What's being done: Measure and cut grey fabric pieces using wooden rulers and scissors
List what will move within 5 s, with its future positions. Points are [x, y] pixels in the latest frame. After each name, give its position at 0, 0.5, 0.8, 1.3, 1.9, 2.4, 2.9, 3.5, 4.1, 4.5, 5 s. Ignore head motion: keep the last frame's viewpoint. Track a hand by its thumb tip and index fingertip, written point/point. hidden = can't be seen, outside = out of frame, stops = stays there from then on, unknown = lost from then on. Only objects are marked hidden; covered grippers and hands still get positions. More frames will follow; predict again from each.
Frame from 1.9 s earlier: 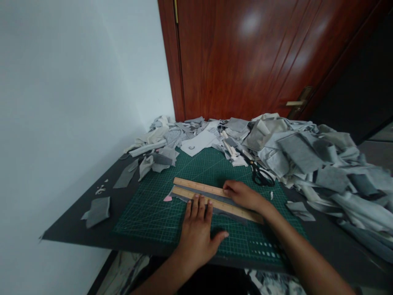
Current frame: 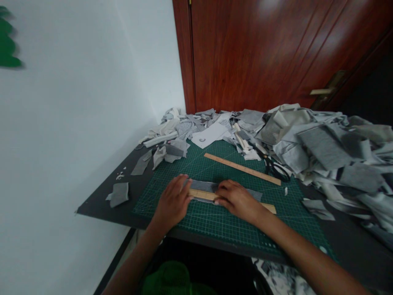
wide wooden ruler: [226, 199] [220, 198] [218, 197] [219, 198] [212, 196] [214, 196] [226, 200] [224, 197] [224, 198] [222, 200] [222, 201]
pink tailor's chalk: [180, 184] [180, 184] [180, 184] [180, 184] [179, 185] [177, 186] [223, 195] [239, 187] [239, 191] [235, 195] [239, 197]
left hand: [190, 194]/[193, 182] [203, 195]/[214, 195] [203, 195]/[213, 196] [201, 194]/[209, 192] [179, 180]/[179, 179] [177, 185]/[178, 185] [218, 192]/[212, 173] [221, 199]/[226, 197] [218, 199]/[227, 199] [217, 203]/[226, 200] [216, 203]/[222, 196]
right hand: [216, 202]/[217, 200] [230, 198]/[225, 199] [236, 207]/[232, 203] [240, 211]/[232, 200] [238, 211]/[230, 199] [238, 212]/[230, 198] [220, 197]/[219, 194] [231, 186]/[232, 186] [237, 193]/[234, 192] [234, 206]/[232, 203] [238, 208]/[239, 206]

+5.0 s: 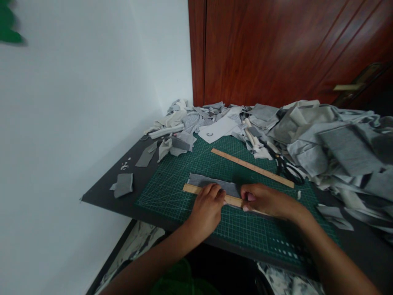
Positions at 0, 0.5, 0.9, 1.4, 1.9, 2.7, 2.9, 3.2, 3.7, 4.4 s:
pink tailor's chalk: [251, 197] [254, 197] [255, 197] [248, 197] [247, 197] [257, 189] [256, 189] [256, 189] hidden hidden
right hand: [246, 208]/[247, 206] [248, 209]/[250, 208] [248, 209]/[251, 208] [241, 207]/[243, 207] [240, 208]/[241, 207] [251, 204]/[249, 200] [251, 204]/[249, 199] [251, 205]/[249, 199] [250, 195]/[250, 188] [250, 189]/[251, 189]

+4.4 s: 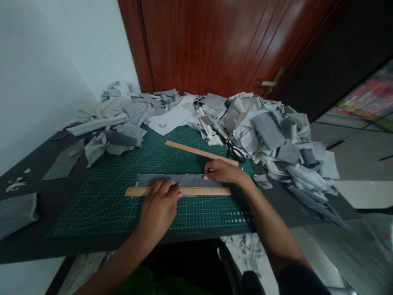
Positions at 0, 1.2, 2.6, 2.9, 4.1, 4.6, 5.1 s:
left hand: [178, 193]/[183, 188] [176, 193]/[181, 186] [175, 197]/[183, 190] [172, 200]/[185, 191] [198, 217]/[193, 199] [195, 214]/[192, 198] [190, 207]/[192, 197]
right hand: [206, 178]/[206, 178] [200, 192]/[201, 190] [203, 198]/[205, 195] [202, 199]/[205, 195] [204, 198]/[204, 194] [204, 198]/[204, 194] [204, 194]/[204, 190]

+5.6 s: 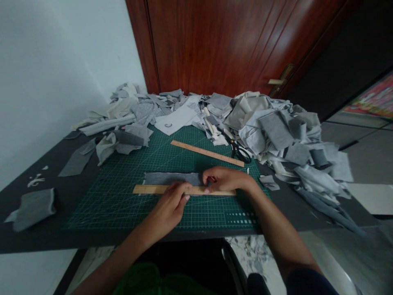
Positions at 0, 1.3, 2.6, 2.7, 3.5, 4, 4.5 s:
left hand: [186, 194]/[193, 190] [191, 202]/[200, 197] [195, 210]/[200, 196] [195, 210]/[200, 196] [197, 210]/[197, 193] stops
right hand: [207, 192]/[206, 188] [236, 194]/[233, 194] [236, 200]/[224, 199] [235, 200]/[223, 199] [210, 198]/[203, 198] [210, 198]/[207, 200] [239, 200]/[229, 201]

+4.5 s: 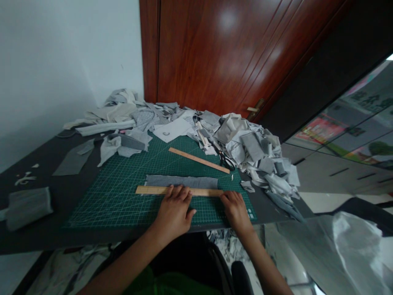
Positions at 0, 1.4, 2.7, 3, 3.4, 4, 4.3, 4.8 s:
left hand: [193, 209]/[193, 195] [165, 195]/[180, 199] [167, 195]/[175, 201] stops
right hand: [226, 200]/[219, 202] [200, 197]/[195, 197] [201, 197]/[196, 199] [200, 197]/[196, 198] [195, 197]/[191, 198] [196, 199]/[190, 201] [198, 199]/[191, 202] [185, 198]/[177, 198]

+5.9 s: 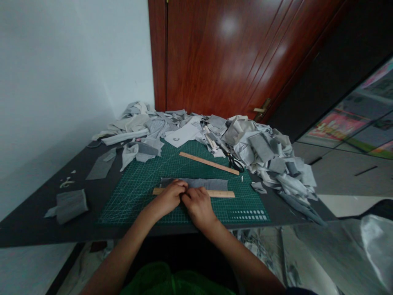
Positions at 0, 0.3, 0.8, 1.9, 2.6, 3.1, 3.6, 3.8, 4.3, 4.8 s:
pink tailor's chalk: hidden hidden hidden [188, 191] [176, 193] [180, 198] stops
left hand: [181, 194]/[187, 199] [180, 193]/[189, 199] [188, 195]/[189, 199] [191, 191]/[189, 197] [174, 194]/[180, 191] [178, 197]/[182, 199] [178, 198]/[182, 201] stops
right hand: [184, 197]/[182, 199] [195, 198]/[192, 201] [202, 194]/[196, 193] [180, 241]/[192, 194] [184, 251]/[189, 196] [185, 249]/[190, 194] [185, 249]/[189, 195] [186, 247]/[189, 194] [183, 249]/[188, 194] [184, 250]/[188, 192]

